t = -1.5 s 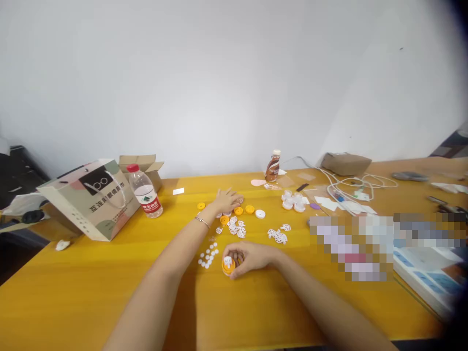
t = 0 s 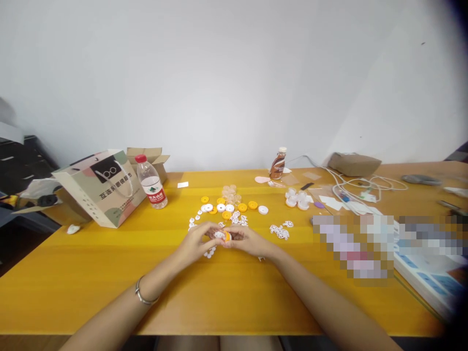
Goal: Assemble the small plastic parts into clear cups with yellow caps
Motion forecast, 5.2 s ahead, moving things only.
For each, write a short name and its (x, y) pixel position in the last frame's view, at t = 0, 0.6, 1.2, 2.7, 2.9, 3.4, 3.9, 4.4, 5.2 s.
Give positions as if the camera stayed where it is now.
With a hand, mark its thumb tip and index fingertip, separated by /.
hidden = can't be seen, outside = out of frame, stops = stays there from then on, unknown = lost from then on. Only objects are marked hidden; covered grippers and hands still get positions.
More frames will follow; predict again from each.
orange cap with white gear assembly: (227, 237) (222, 234) (222, 231) (228, 234) (262, 204) (292, 207) stops
clear plastic cup: (219, 235) (215, 233) (216, 230) (228, 230) (263, 199) (292, 201) (292, 198) hidden hidden
small white gear wheel: hidden hidden hidden hidden hidden hidden hidden (195, 227) (226, 255)
left hand: (221, 242)/(223, 229) (213, 235)/(216, 227) (211, 235)/(216, 220) (220, 239)/(223, 222) (208, 229)/(213, 221) (203, 224)/(208, 219) (190, 214)/(192, 212) (193, 229)/(193, 230) (213, 219)/(212, 218)
right hand: (225, 245)/(220, 241) (221, 243)/(217, 226) (221, 235)/(215, 231) (225, 240)/(225, 236) (257, 201)/(262, 198) (287, 208)/(297, 203) (291, 204)/(302, 198) (273, 201)/(278, 202) (267, 203)/(271, 204)

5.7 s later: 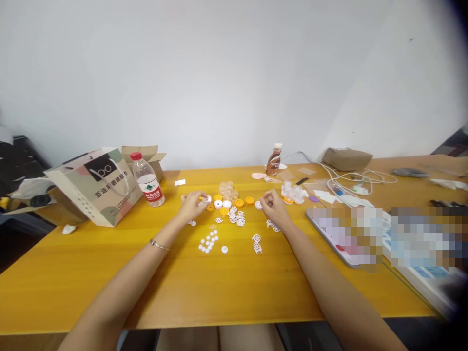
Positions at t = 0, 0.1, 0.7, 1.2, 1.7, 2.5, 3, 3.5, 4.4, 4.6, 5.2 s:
large white plastic disc: (208, 199) (216, 213) (224, 243) (223, 242) (223, 241) (225, 241) (224, 242) (224, 242) (225, 221) (223, 224) (223, 227)
tiny white gear: hidden hidden hidden hidden (210, 233) (217, 237) (222, 240) hidden hidden hidden hidden
tiny white gear: hidden hidden hidden hidden hidden hidden hidden hidden hidden (215, 237) (221, 229)
left hand: (209, 202)/(207, 200) (217, 217)/(217, 211) (224, 254)/(228, 243) (209, 228)/(211, 229) (211, 227)/(210, 229) (224, 243)/(223, 243) (223, 241)/(223, 241) (224, 243)/(223, 242) (217, 233)/(217, 234) (217, 233)/(216, 236) (220, 231)/(221, 233)
right hand: (260, 199)/(265, 199) (259, 199)/(263, 199) (256, 201)/(260, 200) (231, 226)/(232, 225) (223, 246)/(222, 236) (224, 249)/(226, 239) (224, 250)/(226, 241) (224, 250)/(225, 242) (224, 227)/(223, 217) (223, 231)/(220, 220) (223, 234)/(219, 222)

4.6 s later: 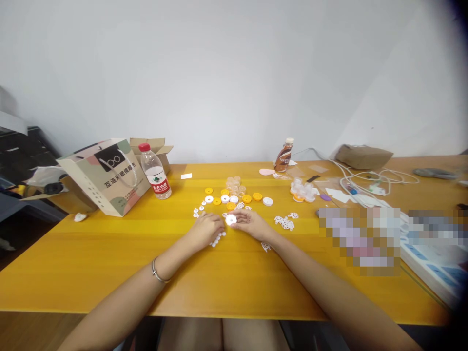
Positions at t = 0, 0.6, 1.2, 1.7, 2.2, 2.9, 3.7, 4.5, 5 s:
large white plastic disc: (231, 219) (231, 222) (233, 219) (233, 220) (230, 225) (228, 228) (226, 229) (241, 206) (232, 213)
orange plastic cap: (230, 206) (230, 206) (230, 206) (230, 206) (230, 206) (230, 206) (230, 206) (232, 206) (221, 208)
tiny white gear: (222, 232) (228, 224) hidden hidden hidden hidden hidden hidden hidden
tiny white gear: hidden hidden (207, 241) (211, 240) (215, 222) (223, 225) hidden hidden hidden
left hand: (224, 228)/(223, 230) (227, 226)/(228, 228) (210, 238)/(209, 234) (208, 243)/(209, 241) (213, 224)/(216, 225) (223, 223)/(225, 224) (227, 224)/(224, 220) (229, 210)/(231, 208) (218, 208)/(219, 210)
right hand: (231, 226)/(228, 215) (231, 229)/(226, 217) (234, 223)/(230, 214) (232, 225)/(231, 215) (230, 231)/(225, 219) (228, 230)/(223, 220) (228, 230)/(224, 217) (239, 211)/(241, 201) (231, 219)/(232, 209)

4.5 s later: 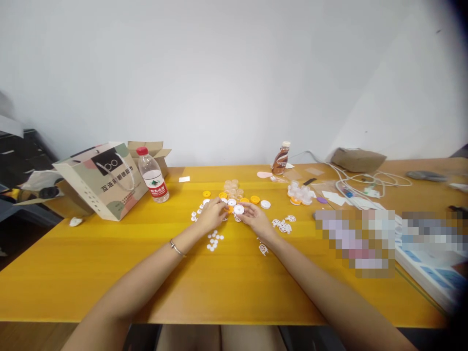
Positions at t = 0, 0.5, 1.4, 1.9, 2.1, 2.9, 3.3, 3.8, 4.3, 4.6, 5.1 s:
large white plastic disc: (239, 210) (230, 217) (230, 220) (230, 221) (228, 225) hidden hidden hidden hidden hidden hidden
orange plastic cap: (230, 209) (219, 212) (223, 218) (225, 221) (224, 224) (223, 226) (223, 221) stops
left hand: (226, 213)/(228, 211) (216, 211)/(216, 213) (226, 224)/(224, 212) (226, 227)/(226, 214) (225, 230)/(227, 219) (224, 232)/(226, 221) (222, 228)/(227, 214) (220, 228)/(229, 217) (226, 225)/(229, 212) (224, 226)/(231, 216) (226, 228)/(232, 218)
right hand: (237, 214)/(239, 204) (228, 223)/(230, 212) (226, 225)/(229, 216) (225, 229)/(226, 217) (224, 231)/(224, 219) (225, 234)/(220, 221) (229, 225)/(228, 222) (230, 221)/(229, 220) (232, 215)/(230, 216) stops

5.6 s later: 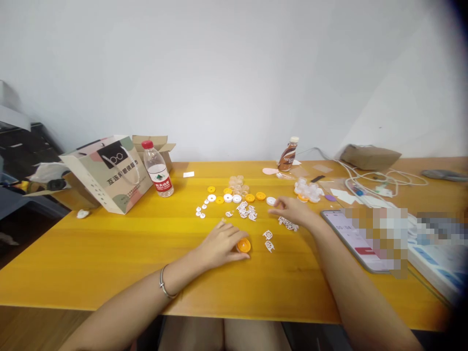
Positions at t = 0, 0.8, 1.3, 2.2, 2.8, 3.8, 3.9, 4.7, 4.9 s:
white perforated plastic plate: hidden (252, 219) (243, 209) (233, 215) (249, 203) (242, 206) (242, 206) (234, 214) (235, 215)
white plastic gear carrier: (229, 214) (229, 214) (228, 215) (230, 217) hidden (236, 220) (235, 219) stops
left hand: (249, 258)/(248, 239) (227, 217)/(231, 216) (227, 217)/(227, 216) (231, 218)/(234, 211) (235, 222)/(241, 212) (236, 225)/(238, 224) (236, 223)/(238, 222) (231, 213)/(233, 211) (234, 219)/(236, 212)
right hand: (269, 210)/(275, 209) (252, 223)/(253, 224) (246, 205)/(246, 206) (239, 212)/(238, 211) (252, 201)/(252, 199) (246, 205)/(247, 201) (245, 206)/(246, 201) (237, 217)/(233, 210) (236, 218)/(234, 212)

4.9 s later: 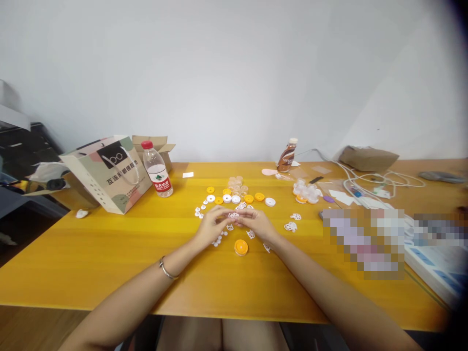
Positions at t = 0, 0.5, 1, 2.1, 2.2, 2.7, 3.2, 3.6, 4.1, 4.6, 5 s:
orange plastic cap: (241, 247) (241, 247) (241, 247) (240, 246) (240, 246) (236, 226) (239, 215) (238, 220) (237, 223) stops
white perforated plastic plate: (234, 215) (233, 219) (233, 216) (241, 238) (241, 239) (239, 225) (237, 210) hidden hidden hidden hidden
white plastic gear carrier: (233, 216) (232, 221) (233, 218) hidden hidden (239, 227) (237, 212) hidden hidden hidden hidden
clear plastic cup: hidden hidden hidden hidden hidden (239, 182) (225, 197) (231, 216) (231, 220) (230, 223) (228, 224)
left hand: (233, 219)/(235, 212) (232, 221)/(238, 214) (235, 218)/(233, 214) (241, 245)/(245, 246) (242, 247)/(246, 244) (241, 189)/(240, 186) (221, 194)/(222, 189) (233, 217)/(231, 209) (231, 220)/(237, 211) (229, 228)/(239, 217) (226, 223)/(230, 220)
right hand: (235, 218)/(233, 212) (235, 220)/(234, 212) (235, 218)/(235, 209) (239, 253)/(237, 242) (241, 254)/(238, 242) (236, 234)/(233, 223) (234, 219)/(234, 212) (232, 227)/(231, 217) (233, 228)/(231, 227) (232, 232)/(228, 230) (229, 231)/(227, 225)

